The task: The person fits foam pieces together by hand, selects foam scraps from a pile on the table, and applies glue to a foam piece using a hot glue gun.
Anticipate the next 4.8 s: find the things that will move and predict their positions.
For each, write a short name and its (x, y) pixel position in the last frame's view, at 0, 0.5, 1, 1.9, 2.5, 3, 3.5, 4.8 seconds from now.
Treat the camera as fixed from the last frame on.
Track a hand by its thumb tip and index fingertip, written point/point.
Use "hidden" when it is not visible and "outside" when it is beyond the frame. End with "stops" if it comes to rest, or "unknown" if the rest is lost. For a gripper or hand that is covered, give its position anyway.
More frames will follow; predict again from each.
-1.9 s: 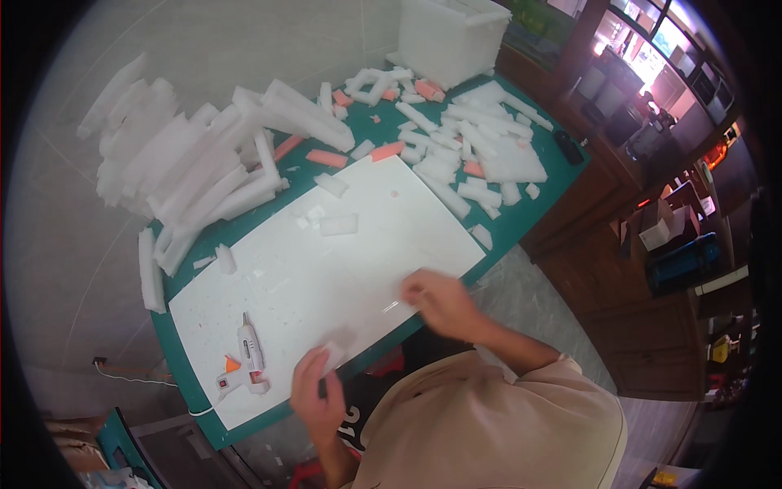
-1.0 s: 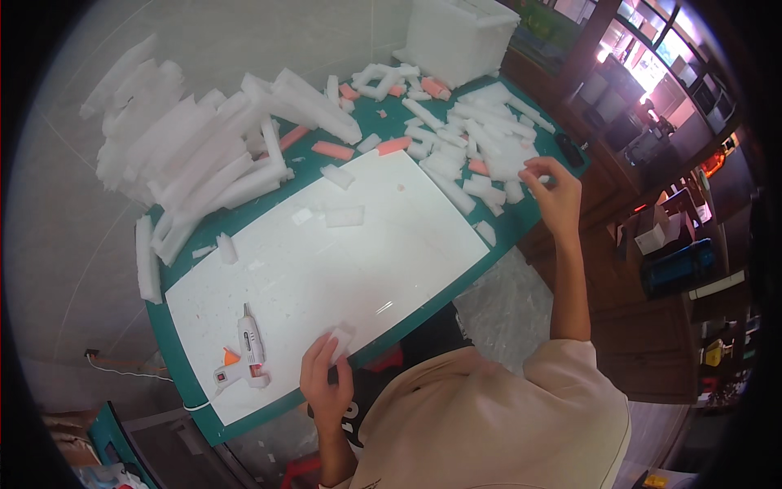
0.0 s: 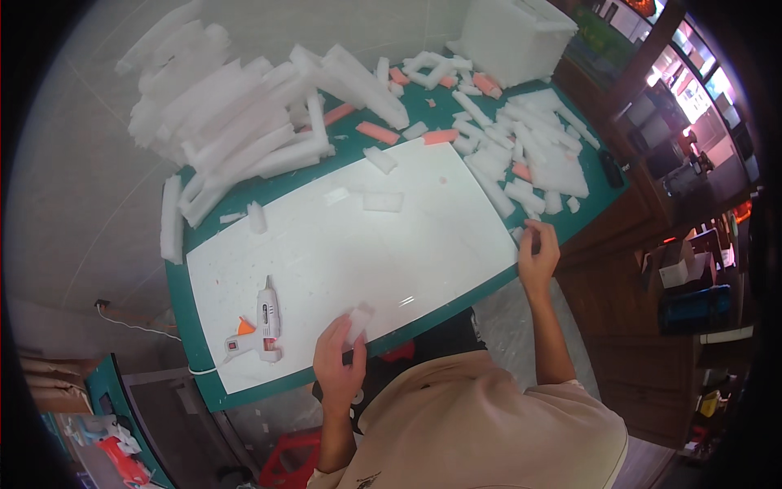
white hot glue gun: (266, 323) (266, 323) (266, 323) (266, 329) (289, 335) (318, 359) (323, 361) (326, 357)
white foam block: (358, 323) (352, 322) (354, 320) (335, 273) stops
small white foam scrap: (518, 235) (520, 236) (523, 231) (401, 271) (344, 303) (326, 311) (331, 314) (336, 312)
left hand: (358, 339)/(345, 320) (353, 337)/(340, 321) (355, 335)/(343, 319) (260, 362)/(252, 337) (271, 368)/(267, 337) (299, 379)/(298, 356) (303, 380)/(304, 360) (302, 375)/(308, 356)
right hand: (531, 231)/(531, 221) (523, 245)/(523, 223) (519, 234)/(522, 219) (416, 271)/(408, 252) (356, 303)/(347, 289) (343, 310)/(336, 293) (345, 312)/(338, 296) (348, 311)/(341, 297)

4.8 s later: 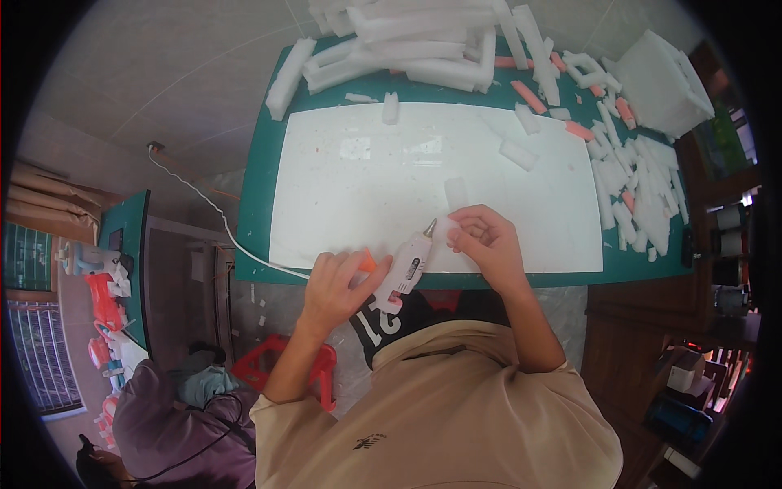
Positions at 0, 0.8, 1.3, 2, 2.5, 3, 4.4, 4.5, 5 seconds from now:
white hot glue gun: (406, 269) (406, 271) (406, 269) (358, 216) (336, 195) (347, 193) stops
small white foam scrap: (447, 229) (446, 229) (449, 227) (533, 215) (526, 211) (507, 229) (476, 256) (474, 253) (472, 241)
left hand: (365, 278)/(387, 261) (364, 278)/(387, 262) (364, 276)/(388, 262) (322, 252)/(340, 218) (306, 231)/(317, 197) (359, 252)/(359, 235) (472, 265)/(472, 250) (471, 263)/(471, 248) (461, 252)/(458, 245)
right hand: (452, 235)/(450, 220) (453, 232)/(451, 218) (455, 231)/(451, 217) (538, 220)/(537, 210) (539, 221)/(539, 209) (520, 235)/(519, 223) (487, 258)/(485, 252) (486, 256)/(483, 251) (482, 254)/(484, 244)

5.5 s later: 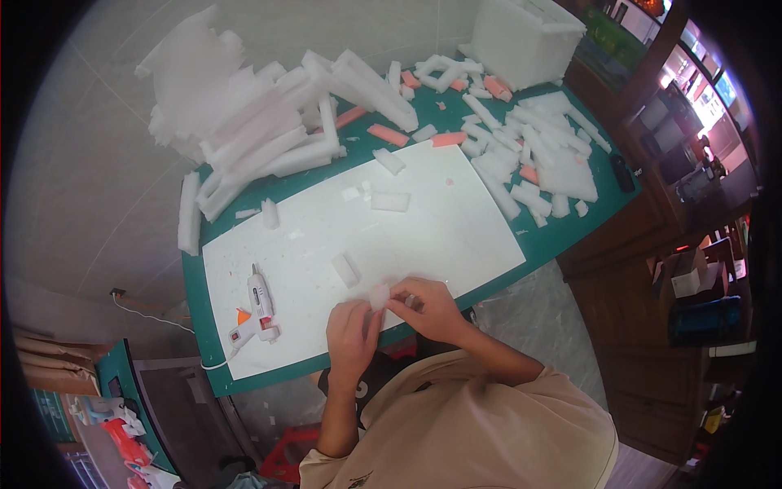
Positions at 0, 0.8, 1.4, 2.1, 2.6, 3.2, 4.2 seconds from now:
small white foam scrap: (379, 296) (387, 296) (383, 299) (381, 299) (380, 303) (382, 298) (458, 252)
right hand: (391, 305)/(390, 297) (389, 307)/(393, 303) (385, 310)/(397, 307) (385, 313)/(394, 306) (383, 316)/(397, 311) (383, 312)/(393, 306) (473, 262)/(470, 248)

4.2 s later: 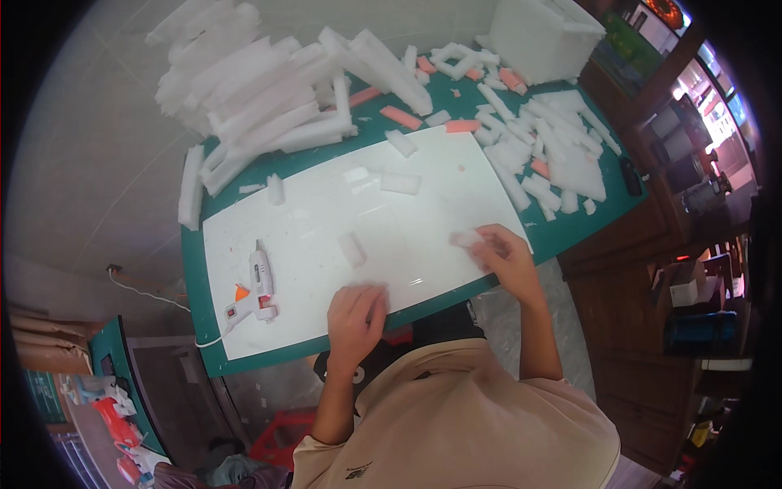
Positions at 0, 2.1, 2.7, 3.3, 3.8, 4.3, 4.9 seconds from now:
long white foam strip: hidden hidden (563, 125) (563, 125) (563, 125) (579, 123) (431, 304)
left hand: (381, 299)/(381, 290) (371, 296)/(372, 287) (372, 297)/(373, 288) (370, 296)/(371, 288) (372, 298)/(373, 288) (374, 298)/(375, 287) (393, 323)/(379, 294)
right hand: (479, 249)/(477, 235) (559, 145)/(564, 131) (600, 173)/(609, 166) (608, 186)/(614, 178) (590, 147)/(595, 136) (612, 155)/(602, 159) (492, 289)/(484, 289)

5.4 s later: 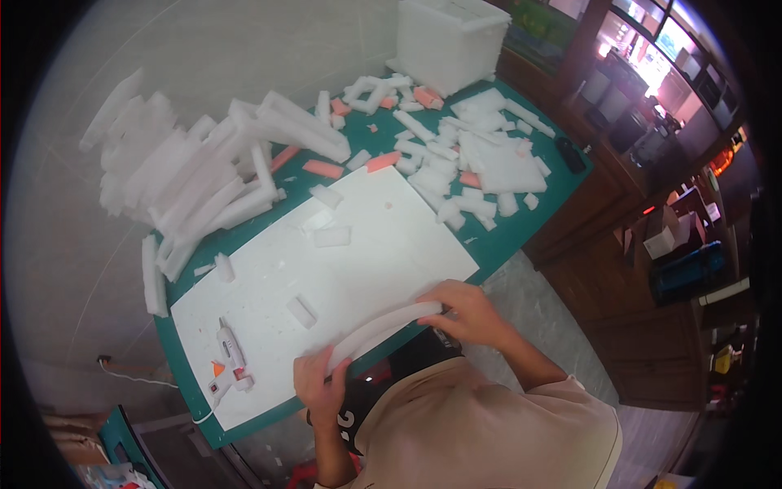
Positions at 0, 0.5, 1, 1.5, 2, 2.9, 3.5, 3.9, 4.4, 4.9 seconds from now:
long white foam strip: (379, 326) (344, 340) (403, 256) (419, 258) (463, 198) (492, 122) (430, 113) (437, 107) (463, 93) (462, 93)
left hand: (344, 360)/(332, 349) (309, 368)/(280, 359) (301, 365)/(277, 354) (301, 365)/(278, 354) (300, 366)/(282, 356) (301, 366)/(284, 355) stops
right hand: (421, 324)/(422, 303) (396, 343)/(402, 321) (465, 278)/(471, 263) (483, 260)/(485, 245) (507, 238)/(509, 220) (505, 162)/(509, 143) (526, 149)/(519, 130) (420, 136)/(403, 123) (442, 116)/(428, 105) (522, 127)/(515, 115)

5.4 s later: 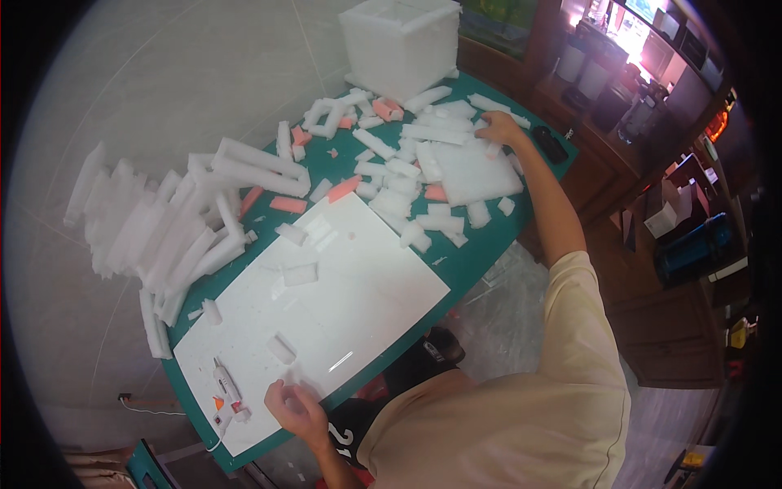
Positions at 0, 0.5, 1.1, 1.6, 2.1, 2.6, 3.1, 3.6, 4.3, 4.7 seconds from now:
small white foam block: (481, 126) (496, 120) (357, 378) (340, 397) (358, 410) (357, 423) (315, 403) (305, 399) (297, 395) (294, 392)
left hand: (295, 391)/(278, 383) (297, 389)/(282, 381) (374, 383)/(351, 364) (363, 393)/(348, 377) (373, 411)/(367, 395) (360, 430)/(355, 414) (317, 413)/(304, 397) (307, 406)/(296, 392) (296, 401)/(283, 387) (294, 397)/(282, 385)
right hand: (478, 134)/(480, 118) (502, 126)/(502, 113) (375, 375)/(362, 365) (373, 373)/(367, 372) (383, 390)/(378, 387) (400, 349)/(398, 349) (396, 323)/(395, 319) (397, 315)/(397, 314) (400, 299)/(385, 287) (427, 285)/(415, 272)

